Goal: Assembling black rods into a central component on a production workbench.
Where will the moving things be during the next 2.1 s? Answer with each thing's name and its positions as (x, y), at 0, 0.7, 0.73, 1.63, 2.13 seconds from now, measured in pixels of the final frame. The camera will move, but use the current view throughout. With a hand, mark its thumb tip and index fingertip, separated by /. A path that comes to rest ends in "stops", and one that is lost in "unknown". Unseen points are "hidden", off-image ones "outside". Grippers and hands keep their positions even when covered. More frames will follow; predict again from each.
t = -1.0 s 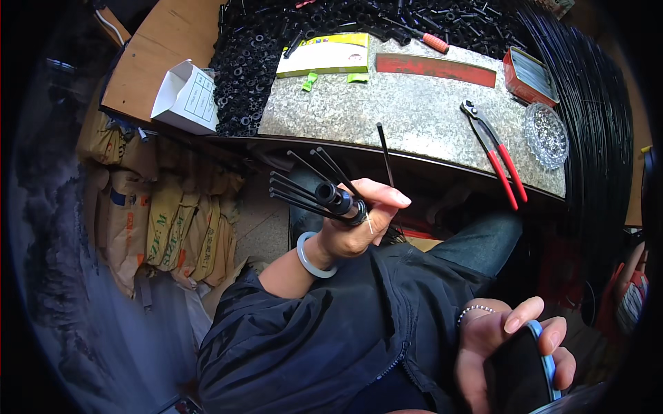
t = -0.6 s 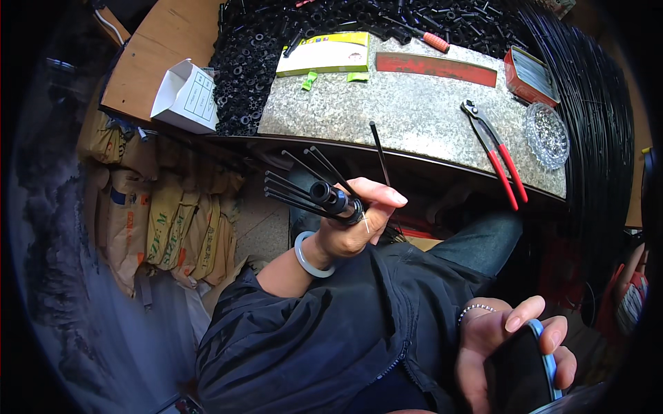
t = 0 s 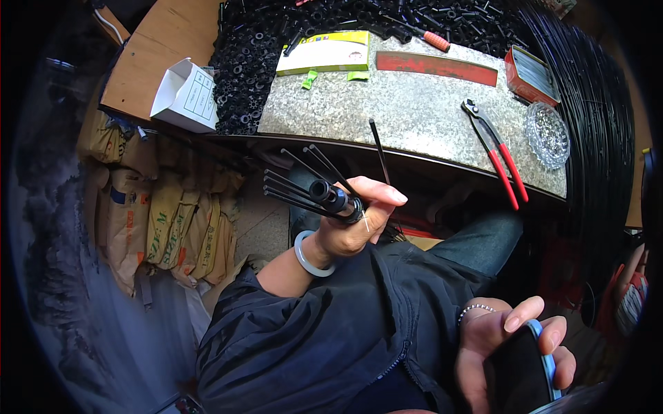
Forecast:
right hand: (464, 388)/(525, 389) outside/(550, 408) outside/(550, 407) outside/(558, 372) (500, 378)/(560, 365)

